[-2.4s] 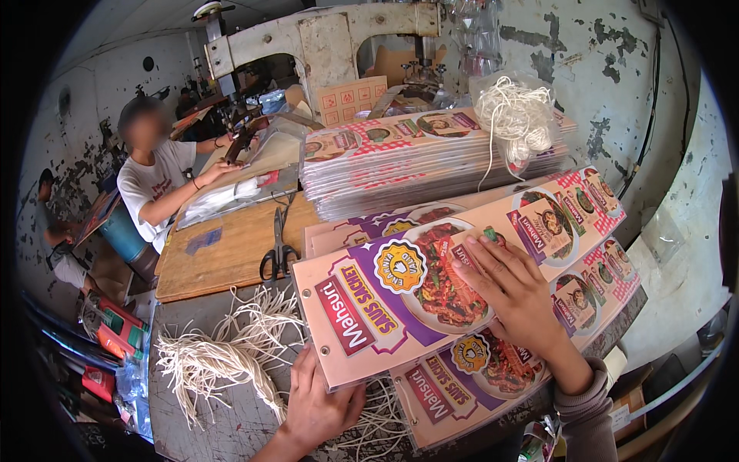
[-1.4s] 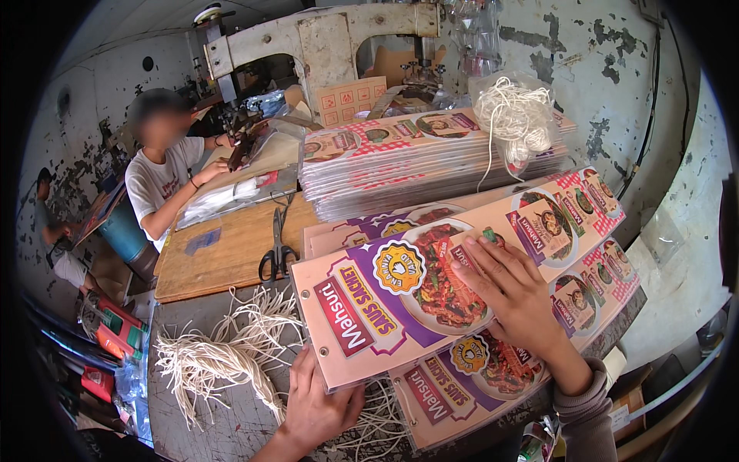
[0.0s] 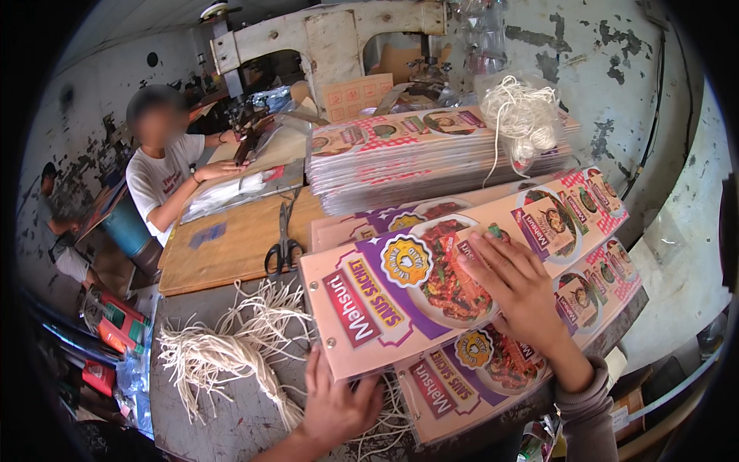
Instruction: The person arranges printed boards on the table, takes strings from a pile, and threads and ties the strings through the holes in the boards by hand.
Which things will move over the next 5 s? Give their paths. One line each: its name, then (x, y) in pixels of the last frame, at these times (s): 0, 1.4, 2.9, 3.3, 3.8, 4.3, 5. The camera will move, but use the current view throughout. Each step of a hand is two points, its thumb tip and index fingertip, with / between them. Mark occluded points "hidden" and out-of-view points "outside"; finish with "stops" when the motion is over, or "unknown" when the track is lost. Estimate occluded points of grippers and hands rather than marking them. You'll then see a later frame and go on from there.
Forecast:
pink printed Mahsuri board: (468, 255) (475, 252) (467, 237) stops
left hand: (374, 387)/(376, 360) (386, 376)/(386, 346) (362, 374)/(366, 365) (311, 360)/(313, 358) (314, 347)/(318, 347) (316, 332)/(315, 331) (317, 328)/(316, 326)
right hand: (493, 303)/(465, 258) outside (551, 383)/(534, 359) (477, 433)/(452, 426) (323, 443)/(327, 441) (317, 439)/(324, 440) (643, 400)/(635, 405)

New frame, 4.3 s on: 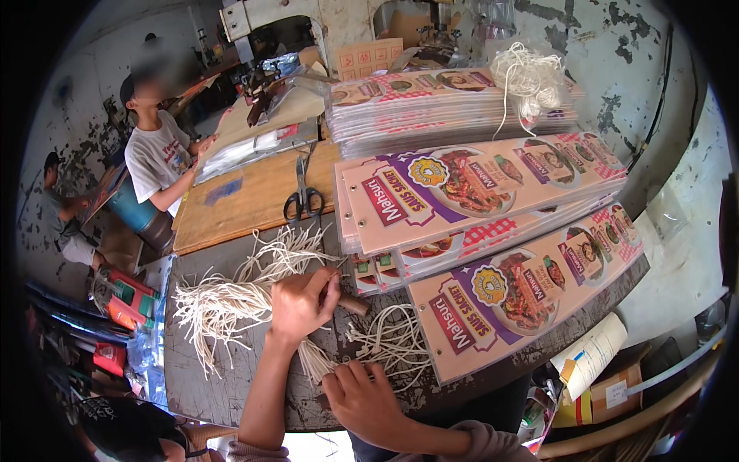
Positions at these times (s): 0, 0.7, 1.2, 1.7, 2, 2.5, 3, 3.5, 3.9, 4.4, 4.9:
white string: hidden (485, 389) (424, 430) (419, 430) (420, 429) (446, 415) hidden hidden hidden (443, 352) (442, 342)
left hand: (332, 278)/(332, 276) (333, 274)/(333, 273) (340, 274)/(334, 277) (339, 274)/(333, 277) (338, 275)/(333, 278) (331, 278)/(329, 280) (338, 274)/(338, 272) (328, 276)/(326, 276) (375, 315)/(377, 313) (419, 357)/(428, 363) (408, 346)/(421, 354)
right hand: (333, 390)/(341, 390) (648, 355)/(640, 357) (287, 422)/(276, 407) (277, 421)/(261, 400) (280, 420)/(270, 407) (470, 418)/(478, 419) (613, 358)/(590, 378) (492, 357)/(522, 350) (494, 349)/(494, 328) (470, 363)/(460, 347) (451, 346)/(449, 328)

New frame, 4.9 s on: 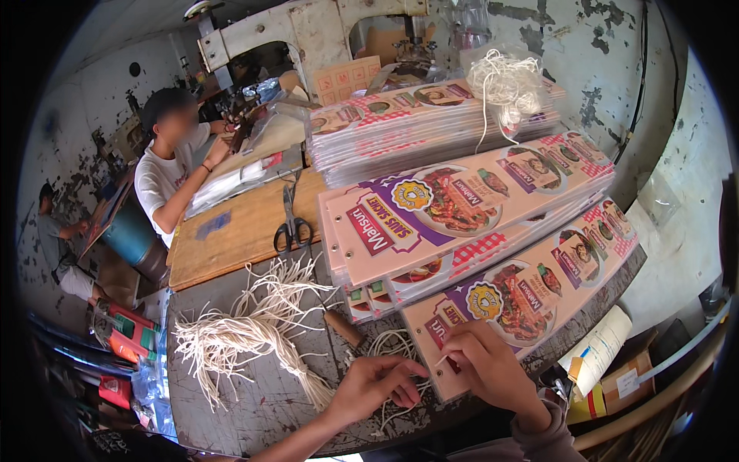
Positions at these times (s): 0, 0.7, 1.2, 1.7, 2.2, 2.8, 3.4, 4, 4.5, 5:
pink printed Mahsuri board: (532, 297) (523, 307) (522, 306) (523, 306) (527, 302) (527, 302) (527, 302) (527, 302) (527, 302) (523, 312)
white string: (440, 362) (425, 381) (421, 382) (441, 380) (457, 371) (480, 354) (443, 370) (442, 377) (391, 387) (446, 392)
left hand: (407, 368)/(421, 374) (407, 383)/(419, 379) (409, 387)/(419, 382) (403, 382)/(415, 375) (386, 371)/(389, 369) (362, 354)/(361, 354) (317, 317)/(327, 322) (347, 333)/(354, 337) (298, 307)/(305, 307) (397, 357)/(387, 363)
right hand: (450, 364)/(446, 348) (436, 395)/(428, 374) (434, 395)/(433, 380) (486, 369)/(477, 355) (537, 328)/(535, 319) (564, 284)/(569, 277) (560, 289)/(562, 281) (503, 331)/(505, 300) (501, 348)/(501, 314) (483, 344)/(490, 316)

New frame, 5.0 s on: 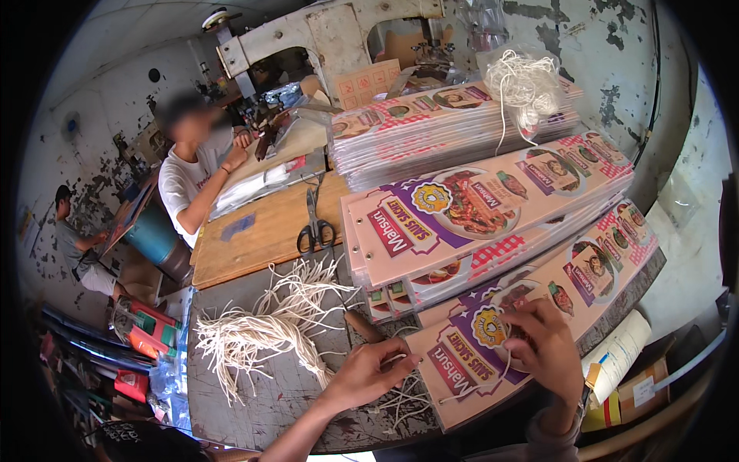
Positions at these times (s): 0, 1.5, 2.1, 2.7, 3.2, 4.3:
left hand: (416, 359)/(406, 365) (408, 346)/(418, 353) (410, 349)/(419, 354) (408, 350)/(417, 357) (407, 353)/(415, 360) (406, 354)/(417, 354)
right hand: (501, 348)/(508, 320) (439, 341)/(435, 327) (436, 342)/(435, 332) (434, 358)/(429, 345) stops

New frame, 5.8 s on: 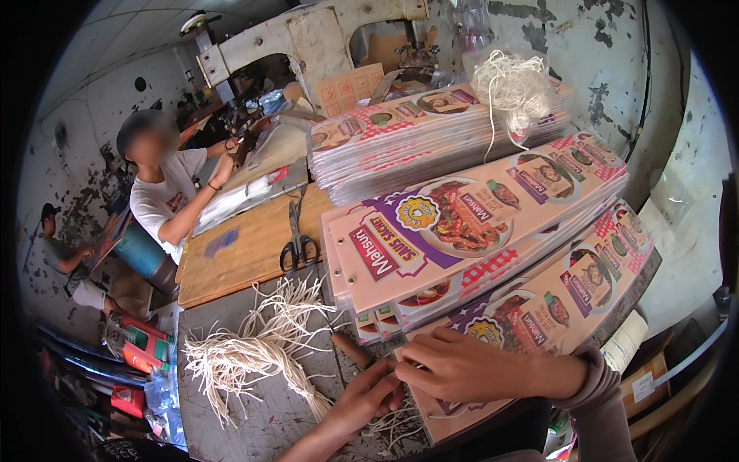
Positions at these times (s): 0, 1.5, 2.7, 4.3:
white string: (443, 416) (369, 372) (392, 406) (412, 375)
left hand: (399, 373)/(410, 370) (325, 360)/(324, 361) (347, 429)/(358, 352) (357, 413)/(402, 419)
right hand: (427, 383)/(412, 370) (399, 397)/(381, 370) (400, 416)/(404, 399) (434, 363)/(435, 354)

